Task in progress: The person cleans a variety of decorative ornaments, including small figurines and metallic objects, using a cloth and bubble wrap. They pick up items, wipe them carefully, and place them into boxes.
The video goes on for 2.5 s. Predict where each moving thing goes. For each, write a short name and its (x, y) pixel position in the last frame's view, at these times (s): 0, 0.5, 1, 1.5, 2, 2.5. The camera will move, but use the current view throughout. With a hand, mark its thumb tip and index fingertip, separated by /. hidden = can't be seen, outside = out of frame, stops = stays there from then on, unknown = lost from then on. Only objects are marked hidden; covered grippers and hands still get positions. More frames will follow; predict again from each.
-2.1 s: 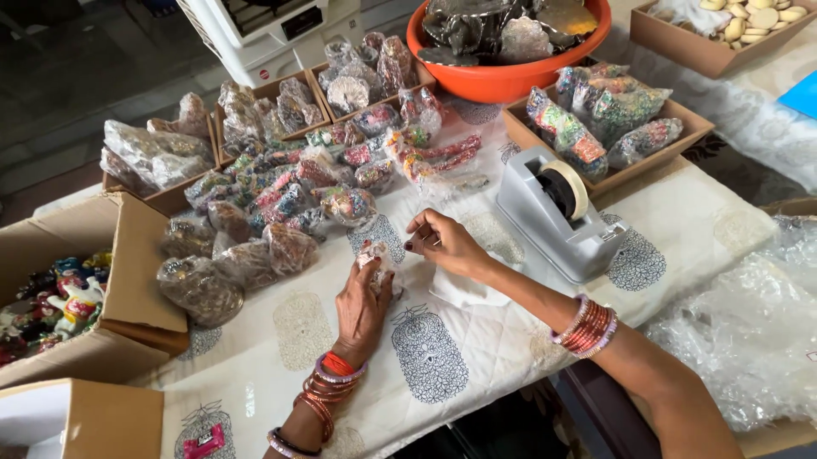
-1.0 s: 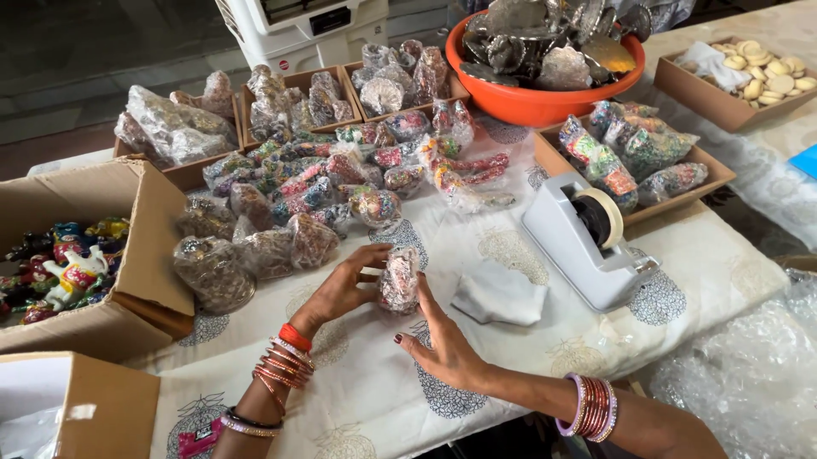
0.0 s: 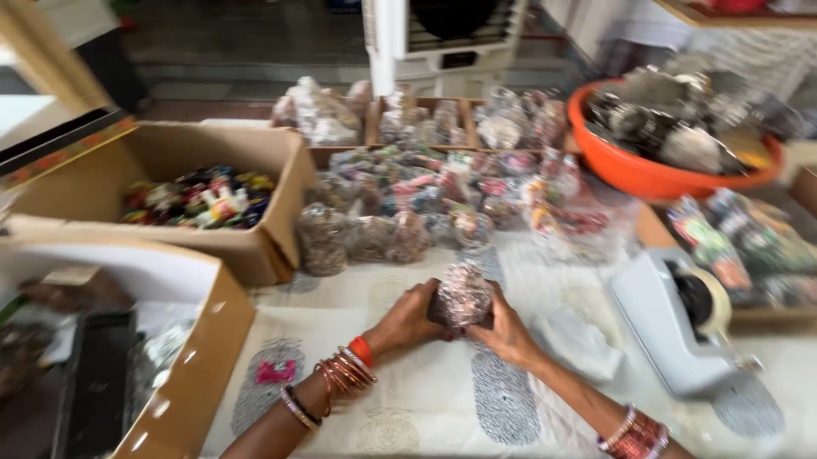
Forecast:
bubble-wrapped brown ornament: (461, 296) (365, 268) (357, 248) (357, 250) stops
white cloth: (577, 343) (577, 343) (577, 343) (577, 343) (577, 343) (568, 324)
left hand: (453, 337)/(443, 293) (369, 311)/(347, 266) (357, 290)/(341, 259) (358, 291)/(325, 244) (260, 427)/(191, 437) (359, 382)/(342, 338)
right hand: (464, 328)/(479, 279) (372, 301)/(374, 246) (367, 280)/(366, 230) (382, 283)/(392, 234) (627, 377)/(705, 355) (536, 355)/(534, 313)

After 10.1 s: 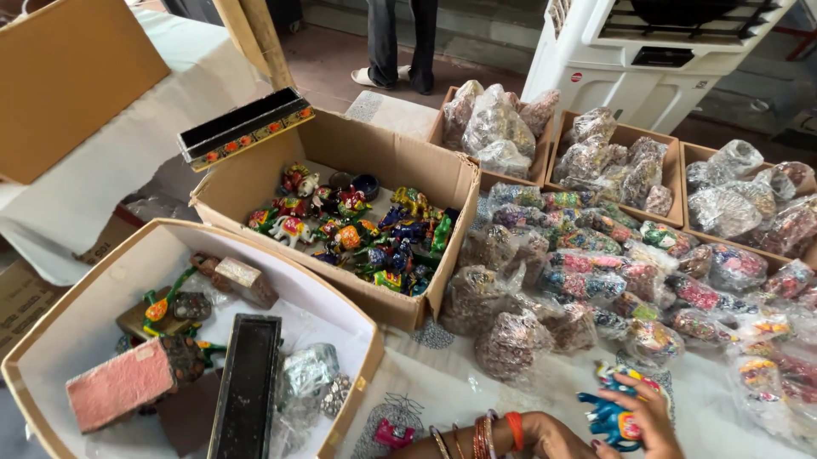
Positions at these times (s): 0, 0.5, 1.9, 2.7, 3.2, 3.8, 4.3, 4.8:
small pink packet: (393, 433) (393, 433) (394, 439) (440, 417) outside outside outside outside
right hand: (602, 437)/(607, 394) outside/(588, 415) (398, 456)/(394, 438) (437, 424)/(442, 418) outside outside outside outside

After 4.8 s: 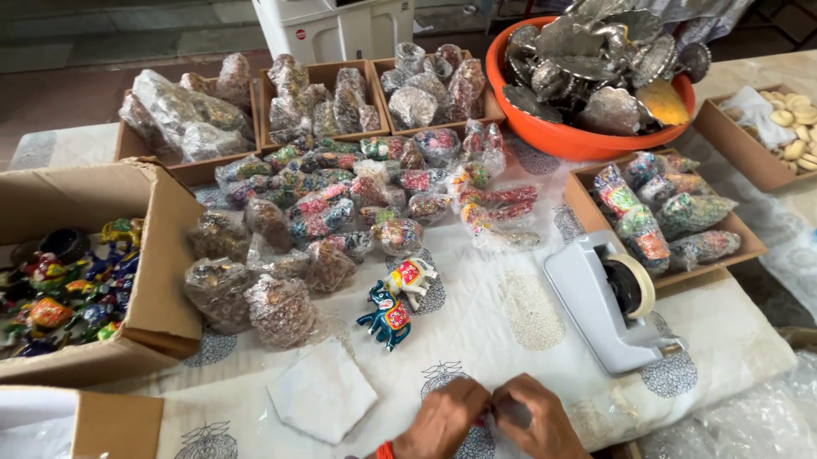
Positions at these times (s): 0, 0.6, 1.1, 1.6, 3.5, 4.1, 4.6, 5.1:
small pink packet: (485, 414) hidden hidden (474, 369) outside hidden hidden hidden
left hand: (476, 410)/(482, 405) outside/(489, 431) (495, 407)/(504, 407) (476, 376)/(467, 354) (499, 435)/outside (428, 451)/(447, 440) (373, 406)/(381, 395) (359, 401)/(365, 383)
right hand: (502, 417)/(500, 401) (517, 426)/(507, 428) (529, 398)/(521, 396) (515, 397)/(513, 391) outside (565, 456)/(564, 444) (538, 439)/(539, 421) outside

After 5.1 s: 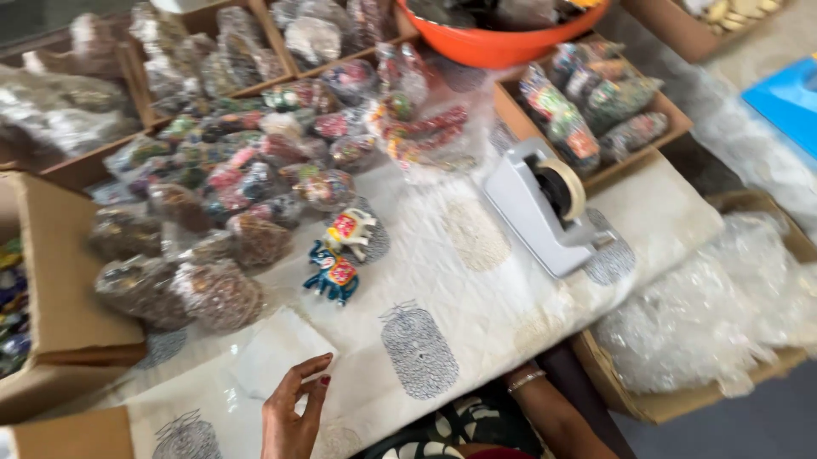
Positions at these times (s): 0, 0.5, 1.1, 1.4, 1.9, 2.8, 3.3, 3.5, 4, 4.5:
white cloth: (278, 353) (278, 353) (287, 390) (317, 335) (380, 221) (297, 307) (284, 303) (315, 237) (319, 252) (319, 277)
teal painted elephant figurine: (332, 274) (332, 274) (332, 274) (332, 274) (343, 250) hidden hidden (343, 243) (320, 263) (332, 262)
left hand: (323, 377)/(324, 358) (326, 325)/(306, 293) (277, 327)/(269, 306) (270, 311)/(267, 294) (361, 265)/(320, 234) (313, 289)/(298, 264) (299, 273)/(289, 260) (315, 250)/(320, 234) (285, 264)/(303, 242) (304, 272)/(314, 243)

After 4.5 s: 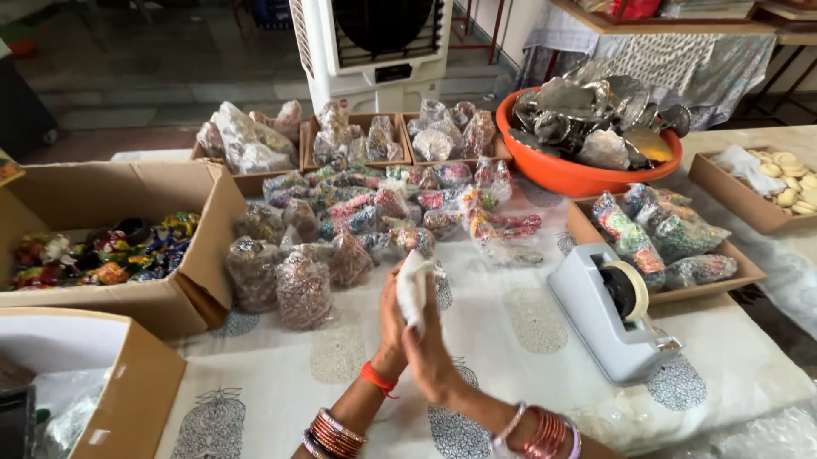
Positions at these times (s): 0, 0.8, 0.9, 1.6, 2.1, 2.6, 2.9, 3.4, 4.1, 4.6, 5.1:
white cloth: (412, 288) (468, 259) (435, 283) (407, 303) (413, 304) (415, 303) (444, 288) (443, 285) (417, 299) (413, 302) (413, 307)
teal painted elephant figurine: (413, 295) (434, 296) (413, 289) hidden hidden hidden (422, 291) (418, 286) (403, 280) stops
left hand: (403, 280)/(415, 265) (428, 286)/(435, 267) (414, 280)/(422, 262) (381, 278)/(417, 266) (396, 278)/(414, 267) (396, 275)/(417, 268) (411, 277)/(433, 273) (406, 273)/(427, 267) (400, 275)/(415, 266) (393, 273)/(419, 267) (395, 271)/(410, 263)
right hand: (420, 316)/(421, 280) (456, 287)/(444, 272) (432, 312)/(435, 280) (402, 343)/(405, 291) (412, 340)/(425, 283) (417, 336)/(423, 283) (438, 315)/(434, 275) (435, 311)/(446, 270) (411, 332)/(423, 282) stops

